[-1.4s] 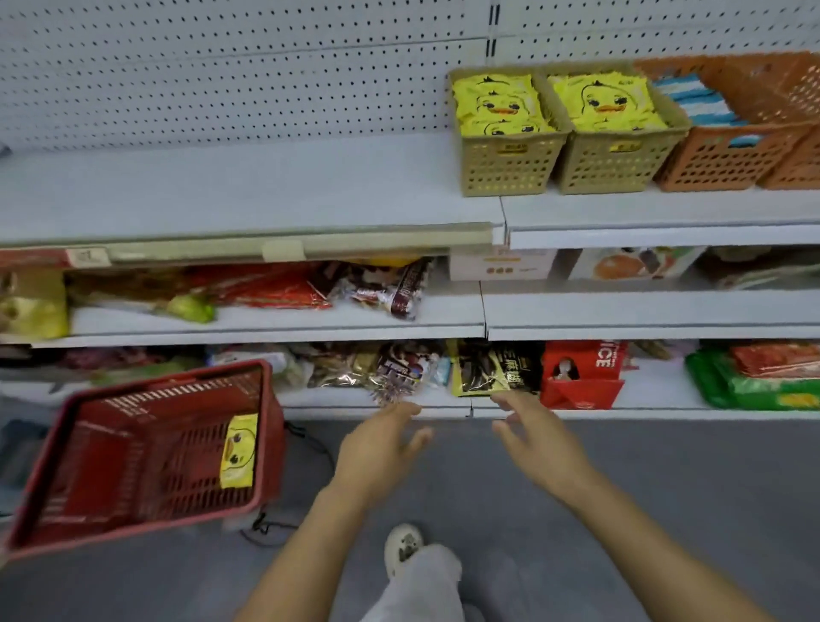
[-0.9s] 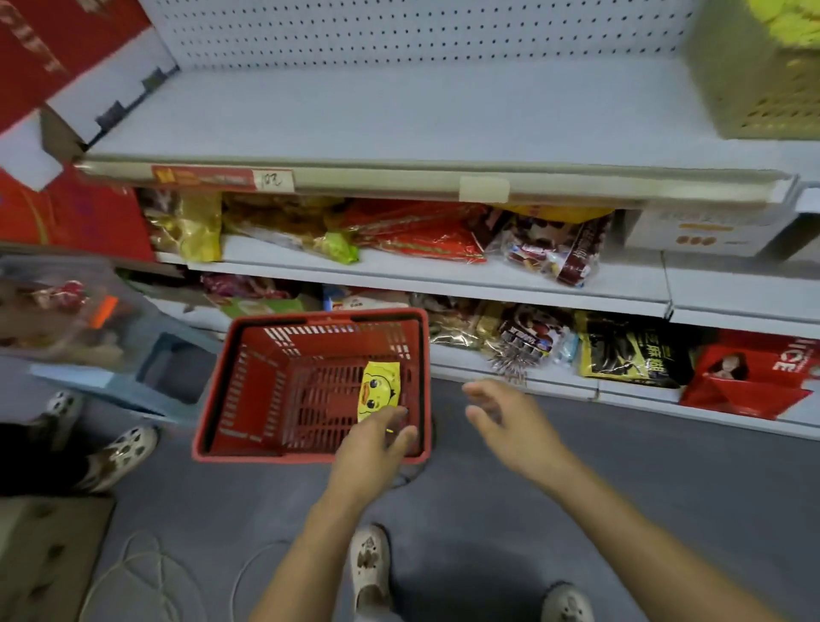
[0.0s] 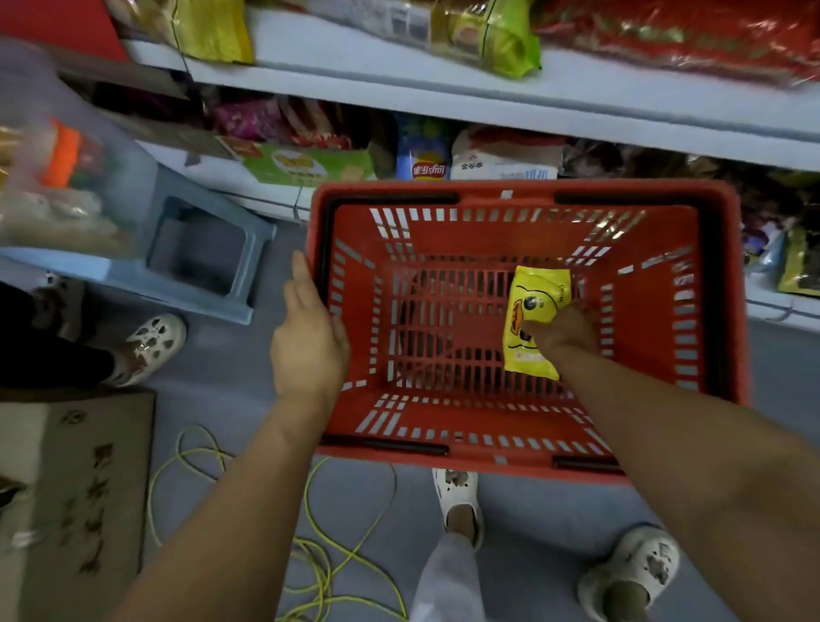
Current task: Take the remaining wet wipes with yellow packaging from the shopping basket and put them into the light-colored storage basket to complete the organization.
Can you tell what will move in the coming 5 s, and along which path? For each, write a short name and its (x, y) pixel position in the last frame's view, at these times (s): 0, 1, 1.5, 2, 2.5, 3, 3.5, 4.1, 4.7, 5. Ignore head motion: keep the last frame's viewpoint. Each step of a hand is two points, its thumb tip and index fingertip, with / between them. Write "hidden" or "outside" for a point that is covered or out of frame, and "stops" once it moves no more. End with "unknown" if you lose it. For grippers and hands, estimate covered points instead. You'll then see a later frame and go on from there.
yellow duck wet wipes pack: (536, 322) outside hidden hidden hidden hidden hidden hidden hidden hidden
left hand: (332, 312)/(292, 254) outside unknown
right hand: (519, 323)/(583, 307) outside unknown

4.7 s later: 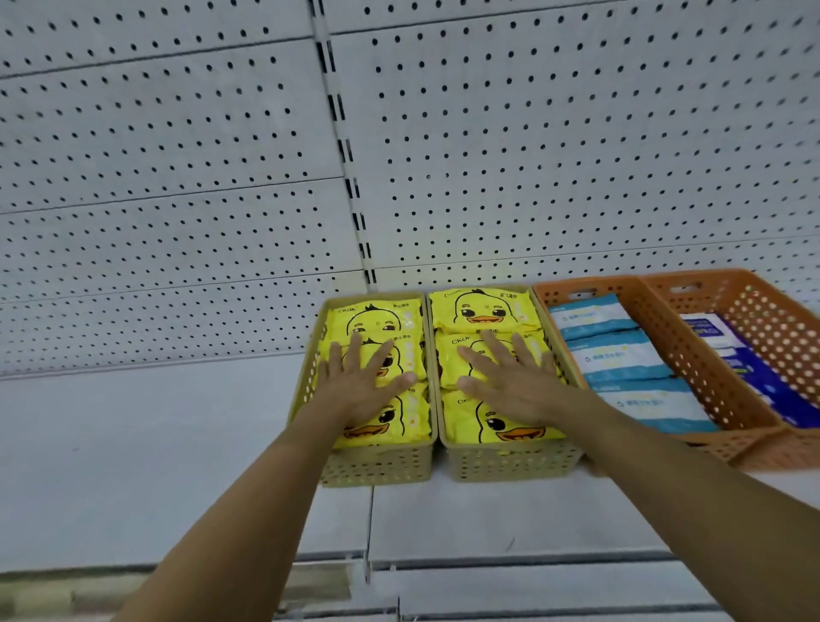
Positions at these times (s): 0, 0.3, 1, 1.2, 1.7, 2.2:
left hand: (413, 379)/(389, 339) (415, 415)/(394, 354) (527, 343)/(505, 306) (526, 344)/(506, 306) (597, 316)/(544, 281) (696, 401)/(649, 344)
right hand: (460, 386)/(461, 347) (463, 428)/(461, 368) (604, 354)/(595, 327) (583, 345)/(586, 302) (621, 339)/(609, 296) (716, 398)/(687, 349)

